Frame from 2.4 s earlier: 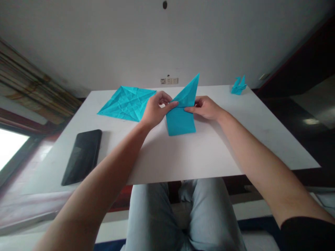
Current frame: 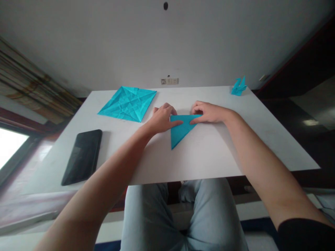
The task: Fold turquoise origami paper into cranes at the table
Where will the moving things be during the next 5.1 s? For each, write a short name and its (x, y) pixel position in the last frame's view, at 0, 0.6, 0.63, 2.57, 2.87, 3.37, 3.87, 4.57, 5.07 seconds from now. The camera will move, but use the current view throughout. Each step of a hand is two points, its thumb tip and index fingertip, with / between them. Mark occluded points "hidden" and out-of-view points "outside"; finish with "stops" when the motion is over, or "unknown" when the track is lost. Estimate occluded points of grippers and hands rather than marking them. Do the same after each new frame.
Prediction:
folded turquoise origami paper: (181, 127) (183, 105) (183, 105) (181, 105) (179, 109) (181, 108) (185, 103) (183, 105) (181, 115)
left hand: (181, 122)/(175, 116) (176, 98)/(175, 100) (176, 97)/(175, 100) (174, 92)/(176, 100) (176, 103)/(176, 95) (178, 105)/(177, 95) (175, 103)/(174, 97) (172, 103)/(175, 99) (178, 116)/(181, 113)
right hand: (189, 124)/(193, 118) (187, 112)/(184, 103) (187, 113)/(183, 104) (190, 98)/(184, 99) (184, 110)/(181, 101) (186, 110)/(180, 97) (190, 108)/(186, 91) (190, 115)/(184, 99) (188, 116)/(186, 114)

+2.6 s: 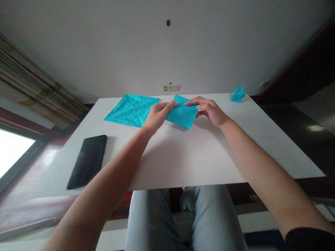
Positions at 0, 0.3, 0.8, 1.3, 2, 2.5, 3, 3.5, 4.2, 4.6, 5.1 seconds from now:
folded turquoise origami paper: (183, 112) (181, 115) (183, 114) (186, 110) (185, 112) (183, 121) (185, 122) (183, 121) (182, 123) stops
left hand: (176, 100)/(178, 107) (177, 110)/(178, 103) (179, 112)/(179, 102) (177, 110)/(176, 105) (174, 110)/(177, 106) (180, 123)/(182, 120) (183, 124)/(185, 126) (183, 130)/(180, 115) (174, 112)/(174, 113) (182, 129)/(182, 122) (178, 124)/(173, 116)
right hand: (191, 106)/(186, 107) (186, 117)/(183, 108) (188, 117)/(182, 104) (192, 115)/(187, 99) (191, 121)/(185, 106) (189, 122)/(187, 120) (187, 121)/(188, 118) (185, 127)/(188, 121) (185, 128)/(178, 121) (186, 128)/(184, 119) (185, 123)/(186, 118)

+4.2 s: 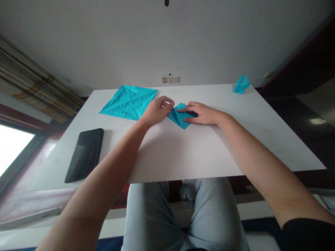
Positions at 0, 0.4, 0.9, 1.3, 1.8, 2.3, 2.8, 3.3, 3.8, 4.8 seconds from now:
folded turquoise origami paper: (181, 116) (183, 117) (182, 117) (182, 118) (184, 114) (184, 97) (183, 107) (182, 115) (181, 116) (179, 121)
left hand: (173, 104)/(173, 105) (181, 122)/(181, 115) (177, 117)/(172, 109) (178, 118)/(172, 111) (181, 117)/(177, 111) (183, 98)/(175, 100) (180, 98)/(181, 93) (185, 105)/(182, 104) (181, 109)/(179, 99) (180, 112)/(177, 114)
right hand: (184, 121)/(177, 114) (185, 121)/(183, 111) (184, 116)/(185, 110) (183, 119)/(186, 109) (183, 112)/(188, 102) (184, 102)/(192, 100) (186, 102)/(186, 95) (183, 106)/(185, 103) (185, 102)/(184, 100) (187, 129)/(182, 119)

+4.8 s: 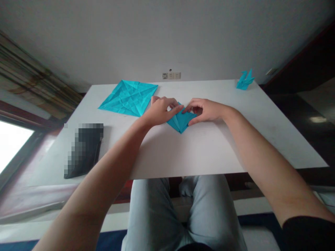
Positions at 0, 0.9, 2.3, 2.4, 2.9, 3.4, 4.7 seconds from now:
folded turquoise origami paper: (181, 118) (181, 118) (180, 109) (180, 113) (178, 112) (179, 110) (181, 115)
left hand: (181, 108)/(178, 110) (174, 119)/(175, 113) (170, 108)/(170, 98) (170, 107)/(172, 100) (180, 106)/(173, 104) (176, 111)/(173, 99) (182, 117)/(179, 110)
right hand: (188, 126)/(183, 115) (187, 116)/(188, 113) (190, 108)/(190, 99) (190, 111)/(191, 102) (189, 119)/(185, 111) (185, 113)/(187, 88) (192, 92)/(194, 94)

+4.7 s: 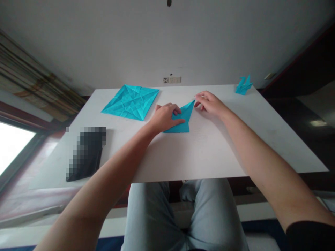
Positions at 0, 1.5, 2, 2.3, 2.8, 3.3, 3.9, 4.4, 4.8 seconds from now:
folded turquoise origami paper: (181, 119) (183, 116) (185, 111) (185, 110) (186, 103) (184, 109) (184, 117) stops
left hand: (183, 121)/(179, 114) (179, 112)/(174, 111) (181, 106)/(175, 111) (181, 106)/(172, 102) (184, 95)/(184, 104) (181, 102)/(178, 96) (185, 121)/(186, 115) (185, 123)/(186, 118) (188, 122)/(186, 115)
right hand: (192, 97)/(195, 98) (185, 115)/(191, 111) (185, 108)/(192, 102) (186, 106)/(192, 97) (189, 97)/(188, 87) (187, 102)/(185, 93) (188, 117)/(187, 112) (195, 120)/(191, 115) (189, 119)/(191, 113)

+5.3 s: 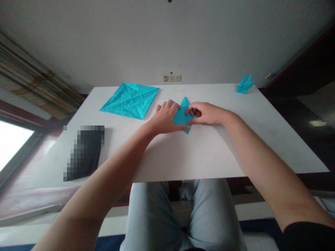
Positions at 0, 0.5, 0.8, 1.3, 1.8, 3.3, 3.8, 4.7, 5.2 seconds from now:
left hand: (188, 128)/(181, 111) (182, 109)/(178, 106) (185, 126)/(183, 116) (182, 120)/(181, 117) (190, 122)/(181, 114) (179, 118)/(176, 116) (174, 110)/(174, 102) (181, 123)/(183, 95) (176, 103)/(181, 98)
right hand: (187, 124)/(187, 117) (185, 124)/(181, 115) (186, 123)/(184, 114) (186, 122)/(187, 113) (185, 119)/(187, 112) (191, 130)/(186, 114) (186, 109)/(186, 108) (191, 111)/(188, 105) (185, 118)/(187, 101)

